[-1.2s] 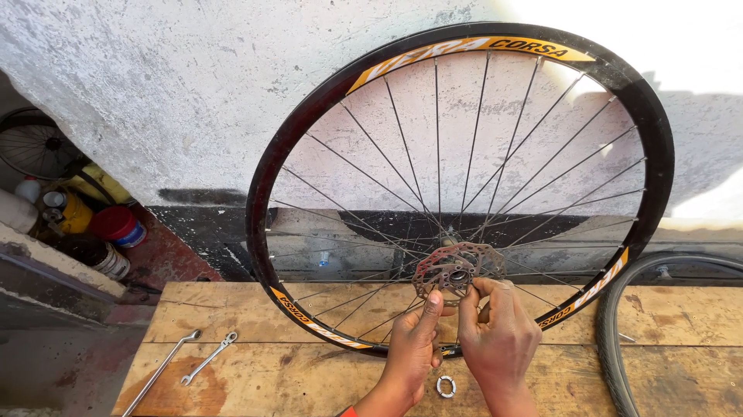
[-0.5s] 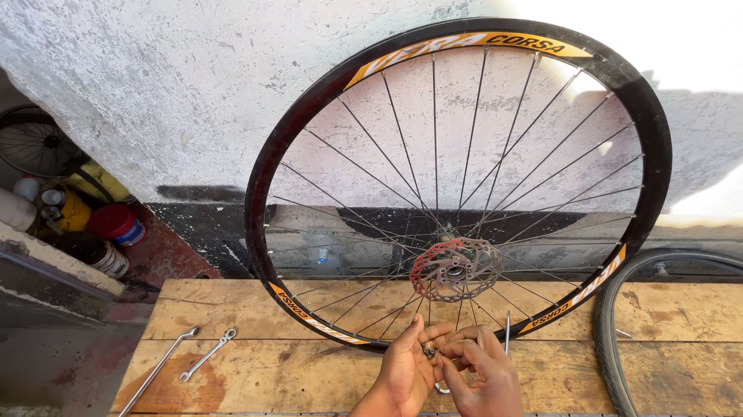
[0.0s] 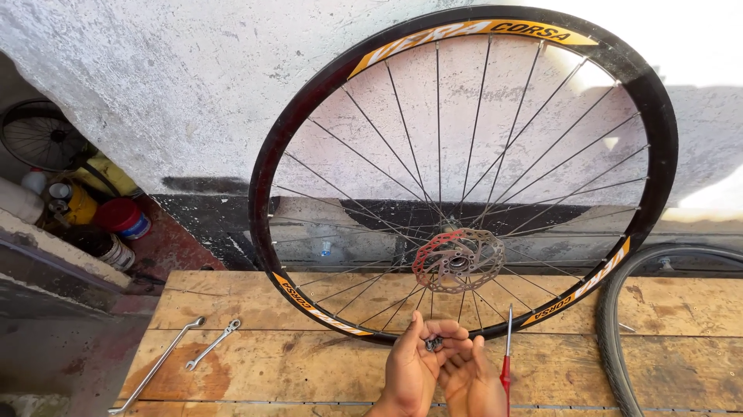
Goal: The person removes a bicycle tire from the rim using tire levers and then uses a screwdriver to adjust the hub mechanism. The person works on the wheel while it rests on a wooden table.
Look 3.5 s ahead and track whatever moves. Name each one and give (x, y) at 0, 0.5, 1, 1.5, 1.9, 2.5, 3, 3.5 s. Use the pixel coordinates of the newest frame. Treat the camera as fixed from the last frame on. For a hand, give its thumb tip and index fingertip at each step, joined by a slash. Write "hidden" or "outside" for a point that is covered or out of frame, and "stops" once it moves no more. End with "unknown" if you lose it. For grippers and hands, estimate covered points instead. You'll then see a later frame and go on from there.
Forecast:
bunch of small dark ball bearings: (433, 343) (451, 370) (491, 383) hidden hidden hidden hidden hidden
left hand: (416, 314)/(456, 329) (443, 351)/(483, 366) (488, 360)/(519, 364) (494, 353)/(506, 371) (488, 363)/(494, 378) (487, 369)/(494, 384) (484, 376)/(490, 388) (469, 369)/(472, 389)
right hand: (479, 339)/(456, 336) (462, 340)/(441, 332) (493, 365)/(482, 359) (557, 360)/(547, 347) (547, 315)/(553, 318) (541, 320)/(535, 319) (549, 322)/(544, 317) (557, 316)/(554, 310)

